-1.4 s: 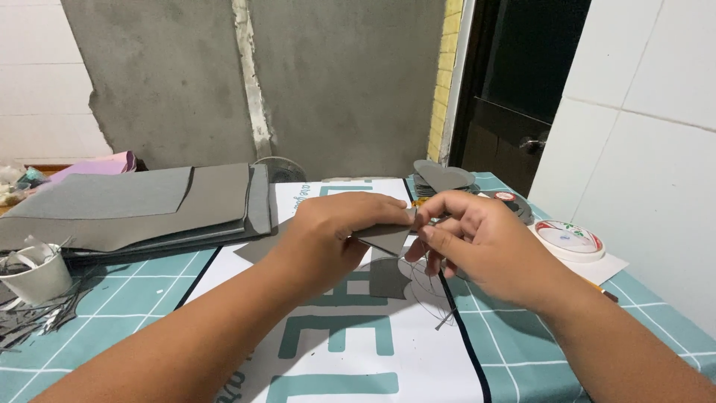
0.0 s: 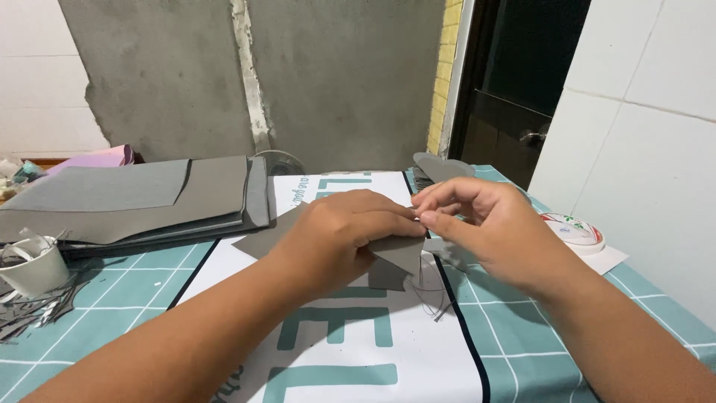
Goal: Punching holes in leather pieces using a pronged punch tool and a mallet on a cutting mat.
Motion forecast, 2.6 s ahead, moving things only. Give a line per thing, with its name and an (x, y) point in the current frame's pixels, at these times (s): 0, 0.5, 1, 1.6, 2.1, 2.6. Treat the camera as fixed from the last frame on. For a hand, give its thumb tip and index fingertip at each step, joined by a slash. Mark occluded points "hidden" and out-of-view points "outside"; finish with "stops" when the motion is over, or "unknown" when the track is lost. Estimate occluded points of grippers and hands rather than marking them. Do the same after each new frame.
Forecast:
small stitched dark gray leather piece: (401, 251) (346, 166) (117, 111) (297, 140) (387, 194) (389, 201)
needle with light thread: (422, 241) (413, 195) (419, 212) (431, 233) (421, 237) (408, 242)
left hand: (373, 235)/(418, 231) (363, 187)/(365, 168) (154, 120)/(139, 118) (314, 155)/(313, 163) (392, 208)/(400, 213) (403, 233)/(404, 227)
right hand: (424, 213)/(417, 216) (471, 164)/(472, 173) (453, 209)/(449, 220) (465, 228)/(464, 233) (414, 238)/(397, 211) (414, 231)/(407, 235)

